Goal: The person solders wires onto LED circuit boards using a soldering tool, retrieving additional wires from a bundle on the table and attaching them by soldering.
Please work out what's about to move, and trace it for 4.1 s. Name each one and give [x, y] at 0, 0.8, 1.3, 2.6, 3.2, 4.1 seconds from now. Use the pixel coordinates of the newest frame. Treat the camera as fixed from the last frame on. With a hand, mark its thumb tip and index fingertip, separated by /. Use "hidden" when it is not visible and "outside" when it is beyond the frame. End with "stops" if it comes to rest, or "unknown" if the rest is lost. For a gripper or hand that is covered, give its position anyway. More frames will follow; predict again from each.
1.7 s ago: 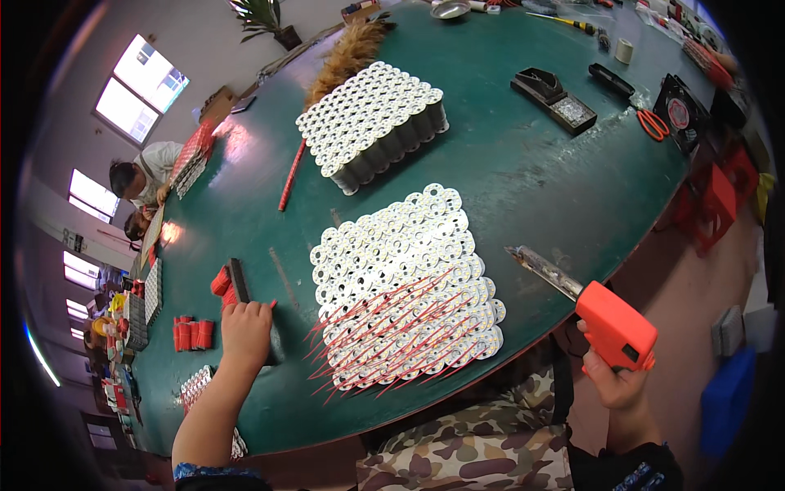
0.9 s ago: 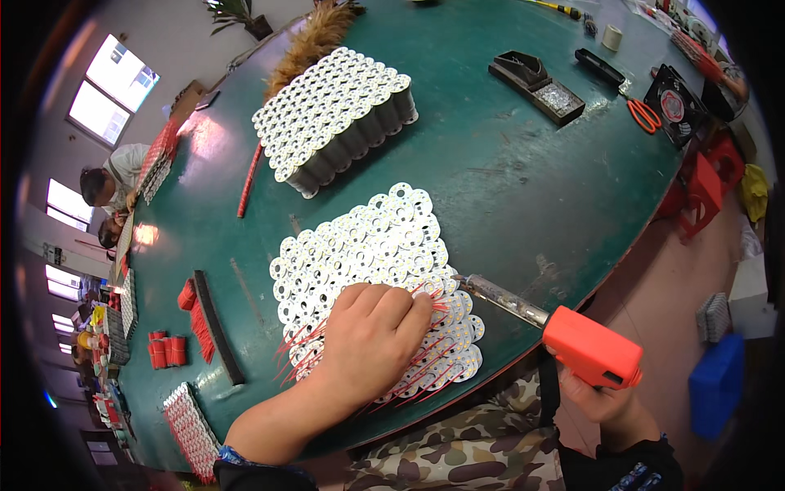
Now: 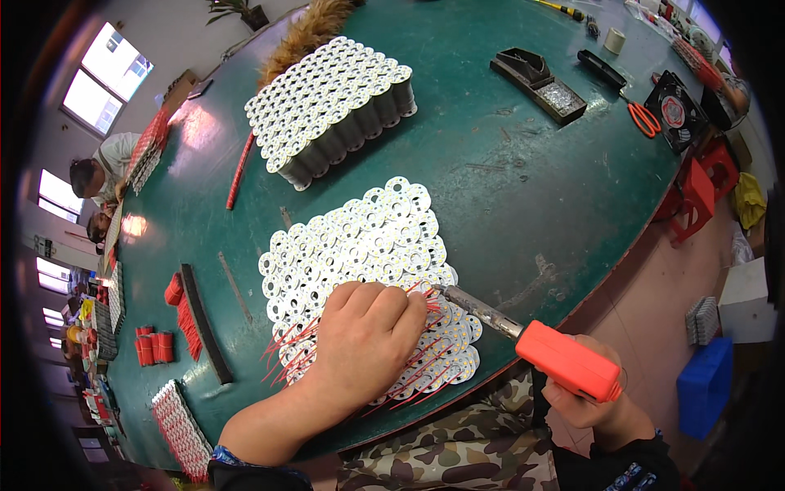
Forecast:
orange soldering gun: [558, 356] [575, 354] [584, 335] [539, 283] [470, 318] [395, 343]
small bunch of red wires: [423, 297] [428, 297] [370, 311] [301, 333] [288, 318] [295, 318]
left hand: [412, 319]/[417, 301] [417, 317]/[419, 306] [345, 330]/[351, 311] [296, 341]/[293, 333] [280, 332]/[278, 318] [288, 333]/[288, 318]
right hand: [538, 390]/[554, 343] [559, 374]/[558, 355] [560, 379]/[561, 358] [524, 338]/[516, 277] [451, 402]/[446, 326] [405, 390]/[379, 336]

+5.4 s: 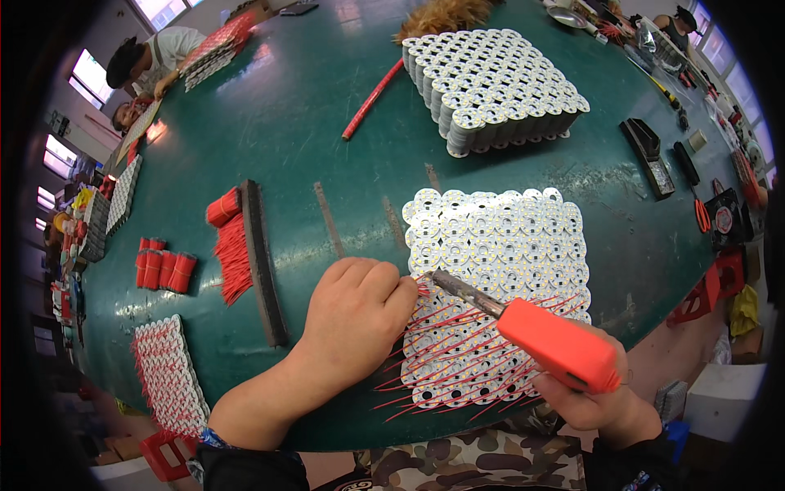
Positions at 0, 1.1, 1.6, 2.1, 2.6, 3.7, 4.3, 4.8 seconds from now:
orange soldering gun: [551, 341] [560, 350] [557, 352] [555, 352] [553, 354] [586, 344] [574, 345] [566, 344]
small bunch of red wires: hidden [425, 293] [425, 293] [426, 292] [427, 293] [422, 287] [445, 286] [445, 282]
right hand: [534, 383]/[545, 333] [538, 392]/[547, 355] [536, 392]/[547, 352] [537, 390]/[550, 344] [533, 391]/[551, 340] [558, 391]/[566, 349] [553, 383]/[567, 335] [547, 384]/[565, 330]

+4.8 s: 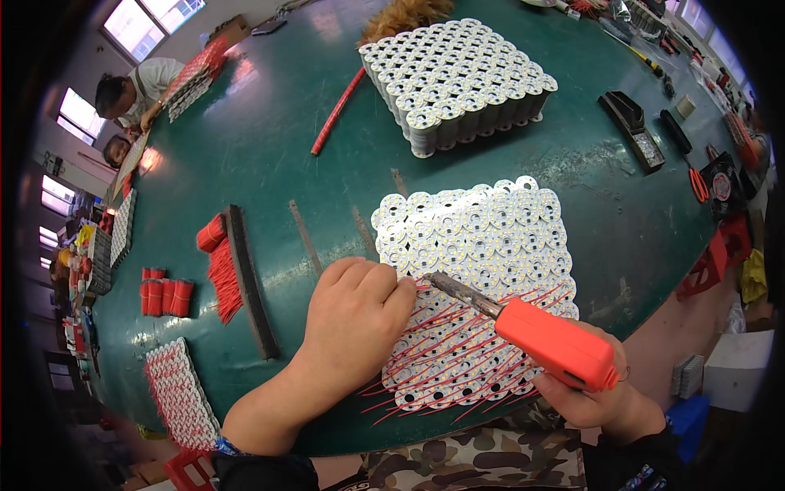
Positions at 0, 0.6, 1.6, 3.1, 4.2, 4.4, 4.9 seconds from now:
orange soldering gun: [548, 340] [547, 342] [573, 345] [558, 352] [585, 338] stops
small bunch of red wires: [418, 286] [418, 286] [421, 292] [427, 293] [440, 278] stops
left hand: [399, 300]/[407, 288] [399, 301]/[408, 287] [406, 310]/[416, 296] [410, 314]/[417, 299] [416, 294]/[432, 281] [417, 294]/[432, 280] [425, 299]/[433, 286]
right hand: [533, 382]/[545, 327] [534, 382]/[542, 329] [551, 384]/[561, 344] [539, 388]/[554, 338] [568, 377]/[575, 336] [562, 378]/[574, 326] [562, 375]/[577, 329]

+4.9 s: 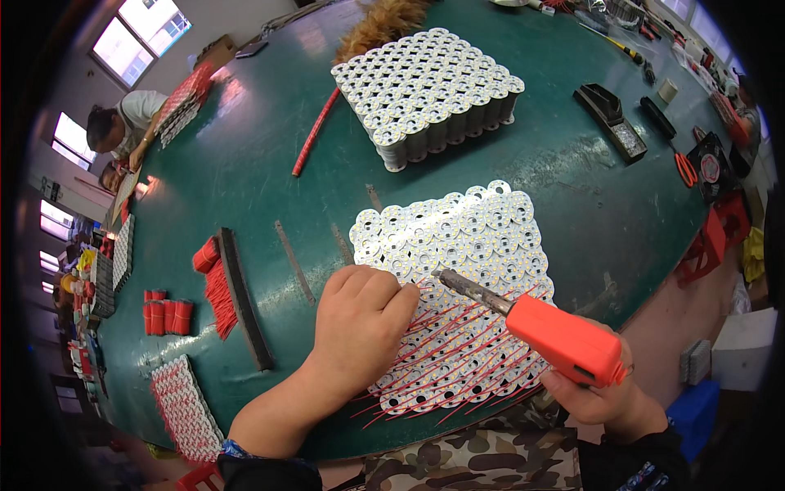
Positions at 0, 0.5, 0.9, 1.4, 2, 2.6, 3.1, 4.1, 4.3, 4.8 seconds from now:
orange soldering gun: [558, 336] [547, 339] [547, 340] [547, 340] [563, 341] [542, 340] [568, 336] [555, 355] stops
left hand: [403, 307]/[409, 294] [405, 308]/[414, 295] [404, 310]/[414, 295] [403, 311]/[413, 295] [402, 309]/[410, 297] [402, 307]/[410, 297] [403, 305]/[411, 297] [415, 312]/[425, 300] stops

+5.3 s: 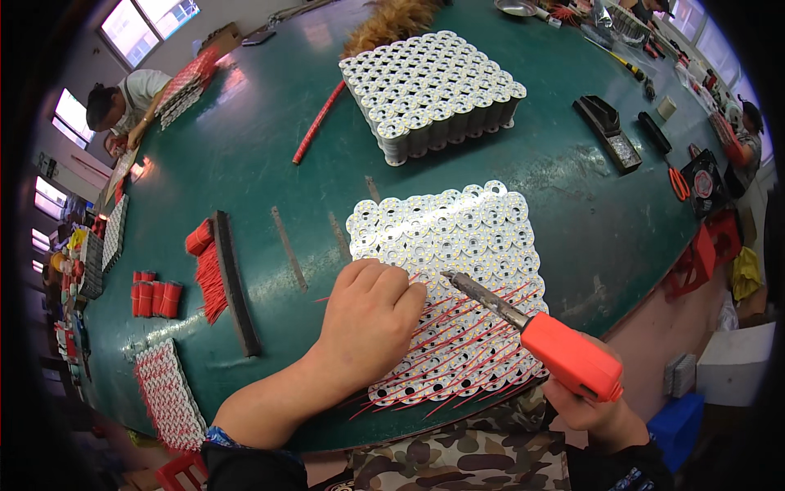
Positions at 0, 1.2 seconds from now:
orange soldering gun: [565, 354] [585, 351]
left hand: [408, 306]/[418, 292] [212, 309]/[211, 298]
right hand: [539, 387]/[550, 349] [558, 394]/[570, 358]

